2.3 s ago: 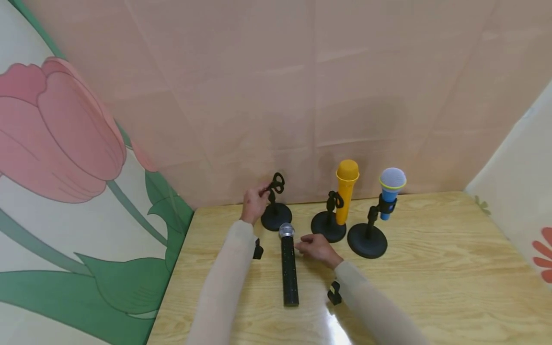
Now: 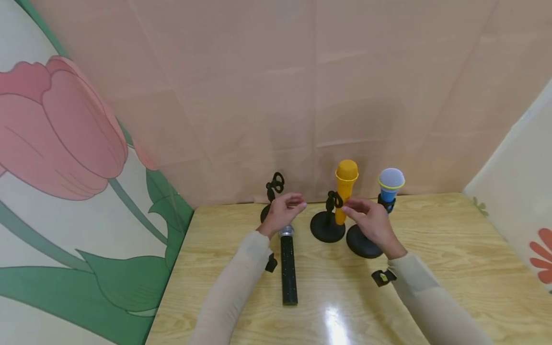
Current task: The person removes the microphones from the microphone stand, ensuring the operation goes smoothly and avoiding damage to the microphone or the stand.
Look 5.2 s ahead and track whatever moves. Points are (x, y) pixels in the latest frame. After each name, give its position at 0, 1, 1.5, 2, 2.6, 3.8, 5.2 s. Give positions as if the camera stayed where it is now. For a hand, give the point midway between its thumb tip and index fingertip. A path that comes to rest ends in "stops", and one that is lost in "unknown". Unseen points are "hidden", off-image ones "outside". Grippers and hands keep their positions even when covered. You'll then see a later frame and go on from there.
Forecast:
yellow microphone: (345, 191) (344, 191) (341, 192) (337, 194) (333, 197) (330, 202) (330, 206)
black microphone stand: (329, 218) (329, 219) (326, 220) (323, 221) (321, 223) (319, 228) (320, 230)
left hand: (315, 201) (322, 203) (324, 205) (323, 205) (326, 207) (329, 207) (335, 212)
right hand: (355, 204) (353, 196) (349, 199) (344, 201) (341, 204) (339, 209) (339, 201)

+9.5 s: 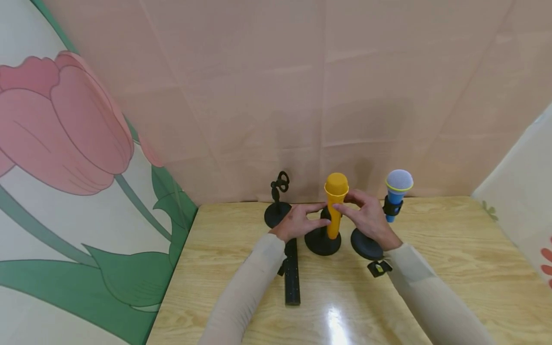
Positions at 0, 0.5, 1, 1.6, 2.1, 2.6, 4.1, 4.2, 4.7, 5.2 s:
yellow microphone: (335, 204) (335, 204) (336, 204) (335, 203) (335, 202) (335, 201) (335, 194) (335, 194) (336, 191) (336, 187)
right hand: (346, 200) (345, 199) (345, 199) (345, 197) (346, 197) (346, 196) (347, 189) (347, 188) (347, 184) (347, 180)

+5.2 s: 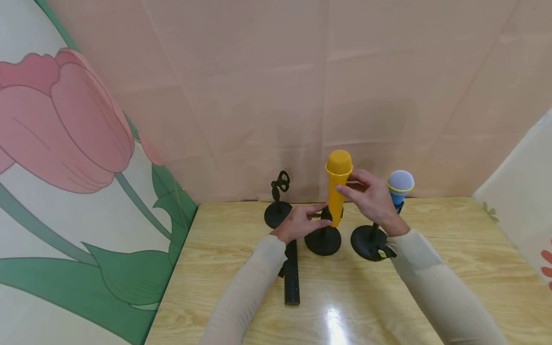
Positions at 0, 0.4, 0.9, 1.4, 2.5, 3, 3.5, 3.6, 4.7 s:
yellow microphone: (337, 187) (337, 184) (339, 180) (347, 175) (349, 206) (348, 213) (348, 219) (348, 221) (336, 256)
black microphone stand: (324, 231) (324, 231) (324, 231) (325, 231) (325, 231) (322, 224) (319, 217) (318, 216) (314, 209)
left hand: (341, 212) (341, 212) (341, 213) (343, 213) (339, 210) (337, 204) (333, 197) (332, 196) (328, 188)
right hand: (348, 181) (348, 177) (351, 173) (358, 168) (361, 199) (360, 206) (359, 212) (360, 213) (346, 236)

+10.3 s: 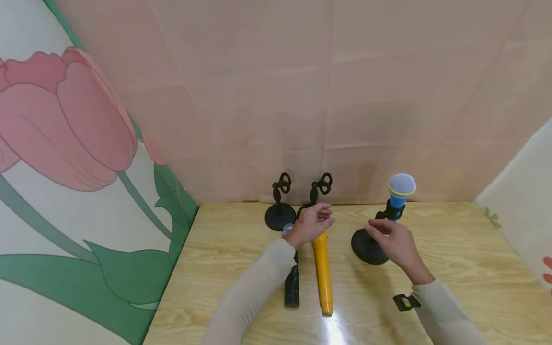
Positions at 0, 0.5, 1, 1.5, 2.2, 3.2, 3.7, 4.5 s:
blue toy microphone: (398, 199) (398, 199) (398, 199) (398, 199) (392, 202) (375, 207) stops
black microphone stand: (373, 238) (373, 238) (373, 238) (375, 235) (369, 238) (355, 243) stops
left hand: (344, 213) (353, 215) (356, 215) (355, 216) (361, 221) (371, 223) stops
right hand: (378, 224) (412, 214) (410, 203) (406, 203) (397, 209) (382, 211) stops

